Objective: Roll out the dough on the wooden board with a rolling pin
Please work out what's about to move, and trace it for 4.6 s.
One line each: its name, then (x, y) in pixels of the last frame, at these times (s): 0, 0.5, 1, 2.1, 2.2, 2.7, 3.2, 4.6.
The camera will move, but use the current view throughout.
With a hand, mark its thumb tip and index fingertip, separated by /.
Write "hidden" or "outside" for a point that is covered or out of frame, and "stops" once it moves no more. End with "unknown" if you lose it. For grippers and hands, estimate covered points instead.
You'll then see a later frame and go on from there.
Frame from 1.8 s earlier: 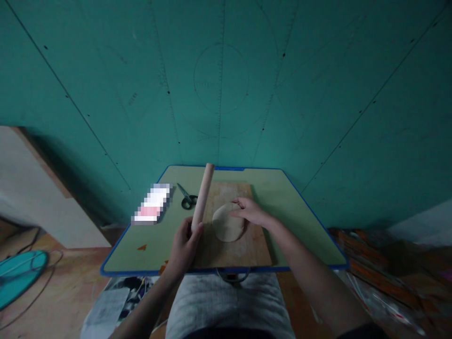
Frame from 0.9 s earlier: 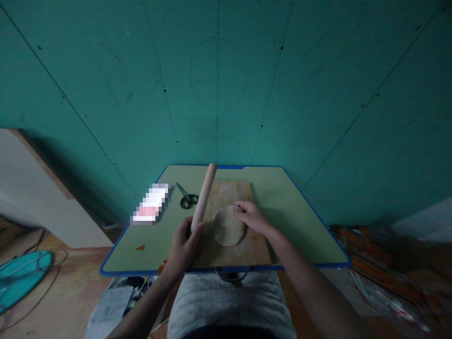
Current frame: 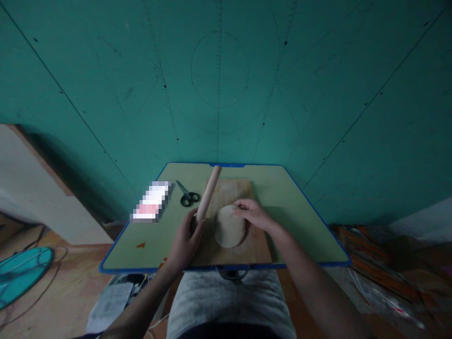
wooden rolling pin: (207, 199) (221, 198) (222, 189) stops
flat round dough: (230, 226) (233, 220) (235, 216) (233, 221) (233, 219) (233, 219) (231, 221) (240, 208)
left hand: (204, 220)/(203, 212) (217, 203)/(221, 202) (234, 205)/(237, 200) (228, 205)/(230, 207) (229, 204)/(231, 205) (232, 202)/(234, 201) (233, 202)/(229, 205) (232, 206)/(232, 194)
right hand: (230, 212)/(230, 212) (234, 203)/(233, 204) (237, 198)/(235, 199) (235, 202)/(232, 200) (236, 202)/(233, 199) (237, 202)/(234, 199) (237, 207)/(231, 199) (244, 197)/(246, 193)

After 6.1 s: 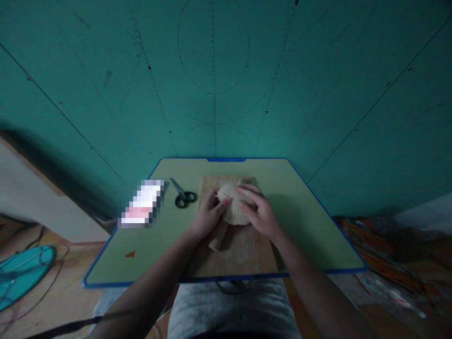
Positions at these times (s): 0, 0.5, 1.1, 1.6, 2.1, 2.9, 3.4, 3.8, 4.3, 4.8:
left hand: (232, 198)/(227, 196) (235, 205)/(228, 193) stops
right hand: (238, 203)/(234, 189) (235, 208)/(229, 191) (237, 206)/(234, 197) (236, 204)/(234, 198) (238, 203)/(235, 199) (237, 205)/(232, 199) (236, 205)/(231, 202) (236, 204)/(231, 199) (239, 201)/(233, 200) (238, 202)/(233, 203)

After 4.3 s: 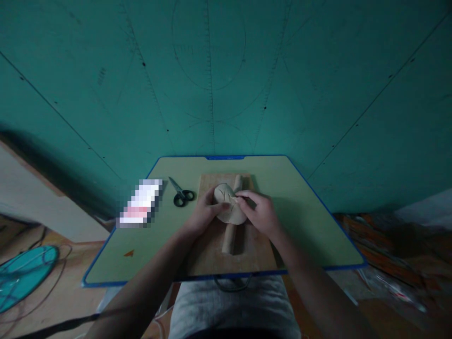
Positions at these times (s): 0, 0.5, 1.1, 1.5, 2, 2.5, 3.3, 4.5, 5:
flat round dough: (230, 203) (229, 205) (229, 204) (227, 203) (230, 209) (232, 208) (232, 209) (234, 210) (236, 216)
left hand: (231, 205)/(229, 189) (232, 204)/(228, 187) (230, 203)/(227, 188) (229, 202)/(227, 187) (230, 201)/(230, 191) (232, 201)/(231, 187) (232, 200)/(226, 200) (231, 200)/(226, 196) (235, 204)/(233, 201)
right hand: (237, 199)/(232, 198) (237, 199)/(231, 200) (236, 199)/(230, 201) (234, 200)/(229, 199) (232, 204)/(231, 199) (235, 200)/(232, 194) (234, 200)/(230, 195) (237, 200)/(233, 192) (233, 209)/(235, 206)

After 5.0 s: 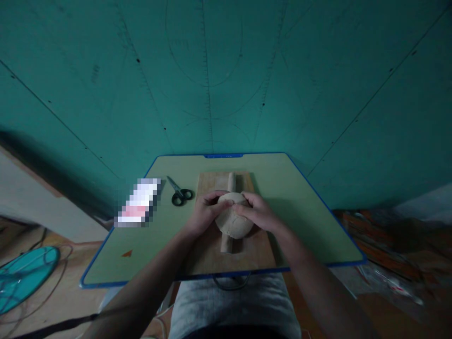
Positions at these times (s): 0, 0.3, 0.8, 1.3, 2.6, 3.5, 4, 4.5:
wooden rolling pin: (229, 212) (229, 212) (229, 212) (229, 212) (229, 212) (229, 212) (229, 212) (255, 212)
flat round dough: (234, 215) (238, 213) (237, 214) (232, 204) (234, 205) (236, 203) (228, 200) (224, 205)
left hand: (233, 203)/(231, 199) (236, 205)/(231, 200) (241, 214)/(231, 201) (234, 202)/(225, 192) (227, 193)/(227, 204) (223, 190)/(228, 204) (226, 198)/(225, 198) (217, 203)/(215, 192)
right hand: (232, 208)/(234, 205) (236, 207)/(236, 207) (235, 203)/(235, 208) (234, 208)/(234, 210) (236, 200)/(237, 202) (245, 189)/(240, 199) (250, 182)/(243, 195) (250, 214)/(251, 201)

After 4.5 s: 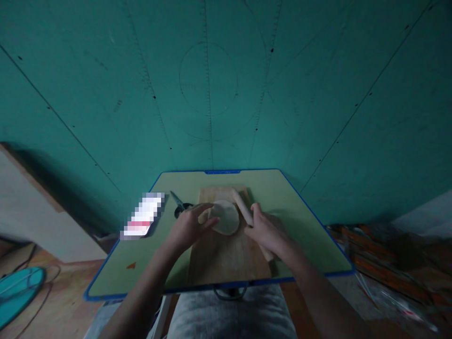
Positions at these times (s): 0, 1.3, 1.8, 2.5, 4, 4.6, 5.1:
wooden rolling pin: (251, 223) (228, 240) (226, 239) (207, 230) (218, 221) (223, 227) (232, 232)
flat round dough: (224, 218) (229, 226) stops
left hand: (218, 216)/(216, 206) (215, 255)/(224, 244) (214, 278)/(231, 249) (186, 245)/(191, 232) (214, 230)/(212, 216) (217, 234)/(216, 220) (227, 262)/(228, 235)
right hand: (248, 227)/(249, 215) (240, 212)/(236, 208) (229, 202)/(221, 202) (213, 193)/(211, 197) (229, 201)/(225, 195) (233, 204)/(228, 198) (245, 218)/(237, 205)

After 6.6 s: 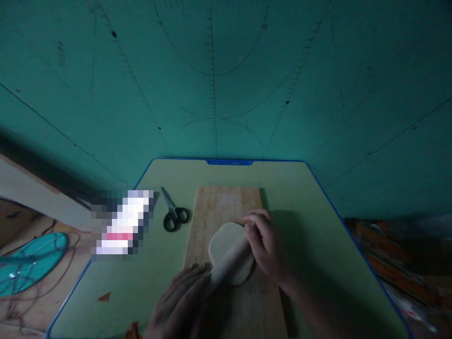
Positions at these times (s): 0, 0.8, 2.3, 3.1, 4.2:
wooden rolling pin: (229, 263) (228, 255) (204, 262) (215, 261) (224, 204)
left hand: (199, 305)/(212, 282) (207, 290)/(213, 270) (187, 301)/(193, 271) (192, 311)/(207, 287) (183, 190)/(187, 199)
right hand: (249, 225)/(242, 225) (249, 217)/(244, 223) (209, 209)/(210, 206) (229, 220)/(225, 212) (260, 189)/(258, 199)

